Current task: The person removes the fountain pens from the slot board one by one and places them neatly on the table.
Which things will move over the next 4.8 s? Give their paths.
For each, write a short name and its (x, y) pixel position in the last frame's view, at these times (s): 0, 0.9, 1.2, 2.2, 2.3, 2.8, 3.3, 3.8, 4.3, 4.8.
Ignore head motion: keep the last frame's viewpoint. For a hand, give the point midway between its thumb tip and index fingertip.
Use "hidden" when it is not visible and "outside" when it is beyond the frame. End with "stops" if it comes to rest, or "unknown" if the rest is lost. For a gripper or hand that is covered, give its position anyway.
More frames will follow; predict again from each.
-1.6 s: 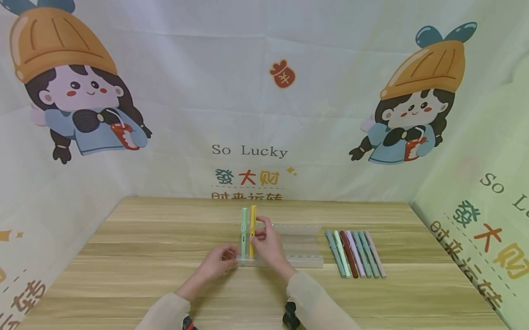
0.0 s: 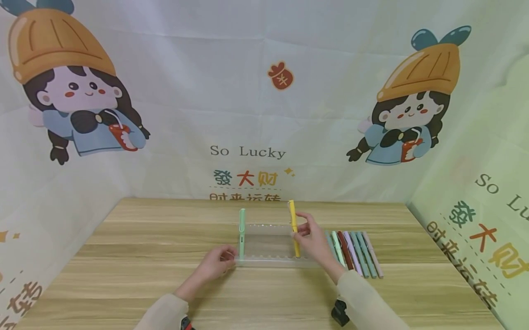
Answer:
yellow fountain pen: (294, 228) (336, 231) (348, 234) (380, 245) (381, 247) (383, 254) stops
right hand: (286, 219) (325, 223) (336, 225) (364, 237) (366, 239) (367, 244) (366, 244) (365, 241) (345, 233) (322, 237)

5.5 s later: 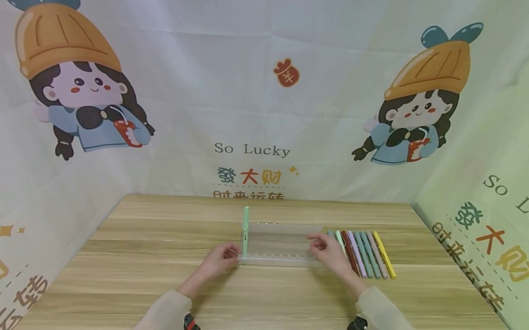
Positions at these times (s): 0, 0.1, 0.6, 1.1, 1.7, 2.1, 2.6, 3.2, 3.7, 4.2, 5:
mint green fountain pen: (246, 232) (246, 232) (246, 232) (246, 232) (246, 232) (246, 232) (245, 232) (246, 232) (254, 224) (267, 226) (290, 235)
right hand: (299, 237) (296, 237) (278, 231) (263, 228) (250, 225) (245, 224) (243, 223) (244, 222) (251, 215) (263, 216) (283, 225)

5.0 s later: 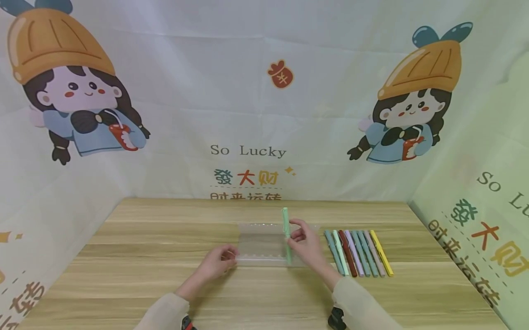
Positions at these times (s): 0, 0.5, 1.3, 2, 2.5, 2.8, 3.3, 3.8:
mint green fountain pen: (287, 236) (306, 239) (337, 247) (366, 252) (384, 252) (391, 252) stops
right hand: (280, 226) (297, 229) (326, 234) (351, 239) (368, 240) (374, 240) stops

